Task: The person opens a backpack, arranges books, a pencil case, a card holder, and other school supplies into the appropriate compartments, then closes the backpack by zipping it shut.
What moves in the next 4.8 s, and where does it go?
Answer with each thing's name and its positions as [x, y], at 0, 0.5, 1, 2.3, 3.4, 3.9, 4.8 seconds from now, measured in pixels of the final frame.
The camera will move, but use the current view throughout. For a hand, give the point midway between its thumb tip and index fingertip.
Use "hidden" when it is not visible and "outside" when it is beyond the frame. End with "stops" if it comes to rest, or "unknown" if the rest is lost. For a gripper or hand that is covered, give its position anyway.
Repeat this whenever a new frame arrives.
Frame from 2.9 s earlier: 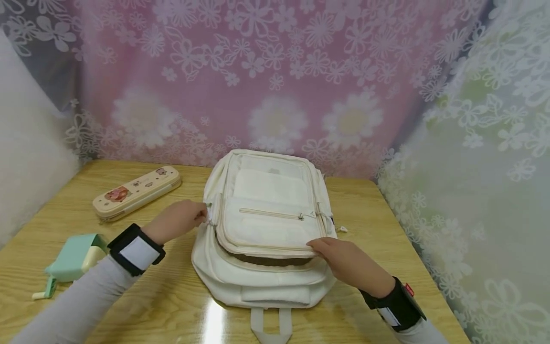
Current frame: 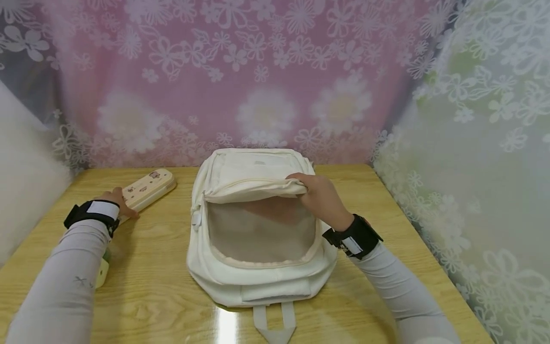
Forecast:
mint green pencil sharpener: [101, 270] [101, 270] [86, 264] [291, 201] hidden [285, 198] [285, 198]
right hand: [294, 184] [295, 186] [297, 187] [288, 164] [288, 168] [302, 184] [291, 192]

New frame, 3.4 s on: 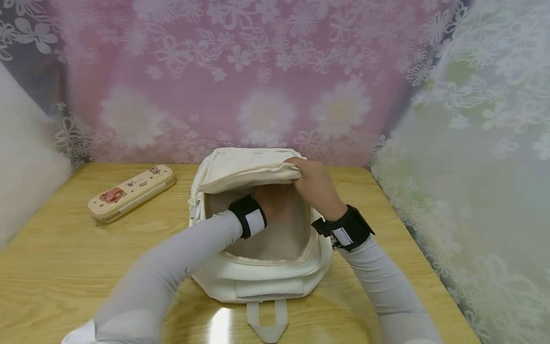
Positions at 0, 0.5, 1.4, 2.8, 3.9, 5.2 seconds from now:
cream pencil case: [132, 193] [132, 193] [137, 190] [223, 207] hidden hidden
left hand: [298, 197] [254, 237] [127, 197] [212, 215] unknown
right hand: [287, 169] [300, 185] [288, 192] [288, 172] [280, 194] [234, 185]

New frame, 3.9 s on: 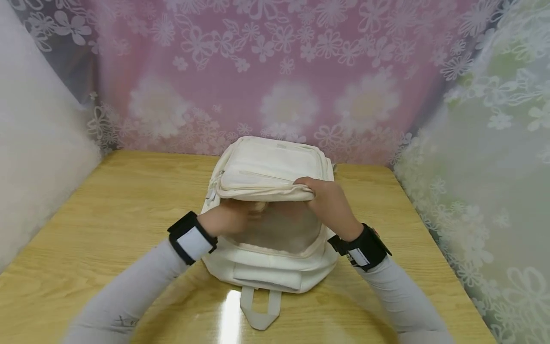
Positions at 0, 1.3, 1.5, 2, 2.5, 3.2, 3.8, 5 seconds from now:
right hand: [299, 190] [254, 179] [248, 176] unknown

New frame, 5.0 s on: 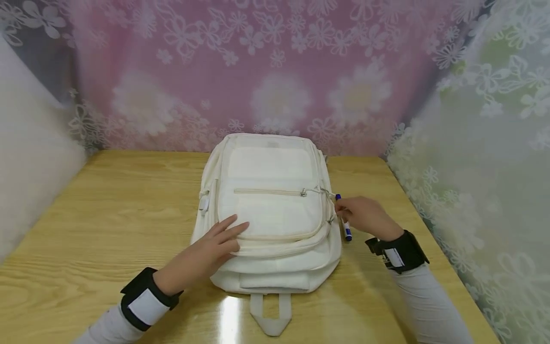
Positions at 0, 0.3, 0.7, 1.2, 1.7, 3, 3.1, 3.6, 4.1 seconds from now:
left hand: [239, 256] [239, 256] [237, 257] [241, 256] [287, 203] [308, 181] [307, 180] [316, 242] [315, 252]
right hand: [341, 214] [346, 210] [340, 183] [333, 182] [326, 191] [312, 247] [312, 247] [328, 254] [328, 243]

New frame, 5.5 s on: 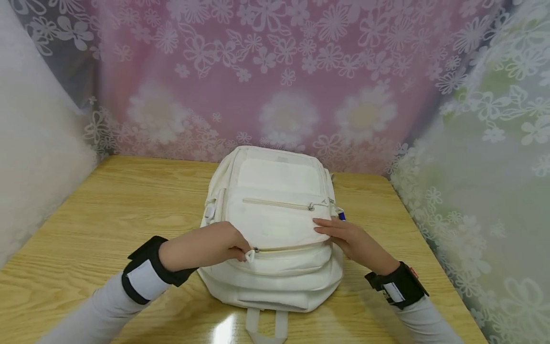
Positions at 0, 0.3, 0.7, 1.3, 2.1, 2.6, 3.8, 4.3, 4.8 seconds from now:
blue and white marker: [342, 217] [342, 217] [342, 217] [342, 217] [342, 217] [357, 236] [295, 226] hidden hidden
left hand: [249, 261] [222, 243] [222, 215] [250, 220] [269, 199] [271, 195] [277, 176] [283, 182] [274, 181]
right hand: [325, 234] [328, 234] [328, 235] [330, 235] [349, 204] [346, 229] [292, 228] [269, 184] [269, 190]

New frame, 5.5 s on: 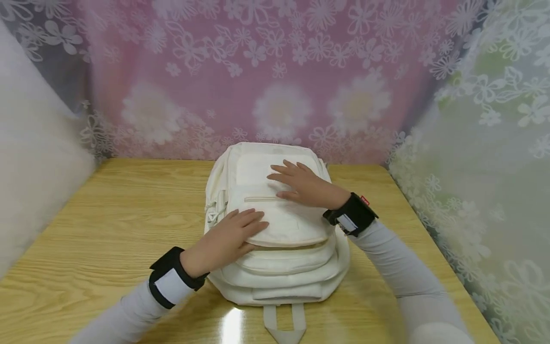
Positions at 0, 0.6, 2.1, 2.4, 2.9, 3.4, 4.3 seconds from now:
left hand: [264, 232] [228, 212] [278, 253] [275, 246] [267, 240] [265, 239] unknown

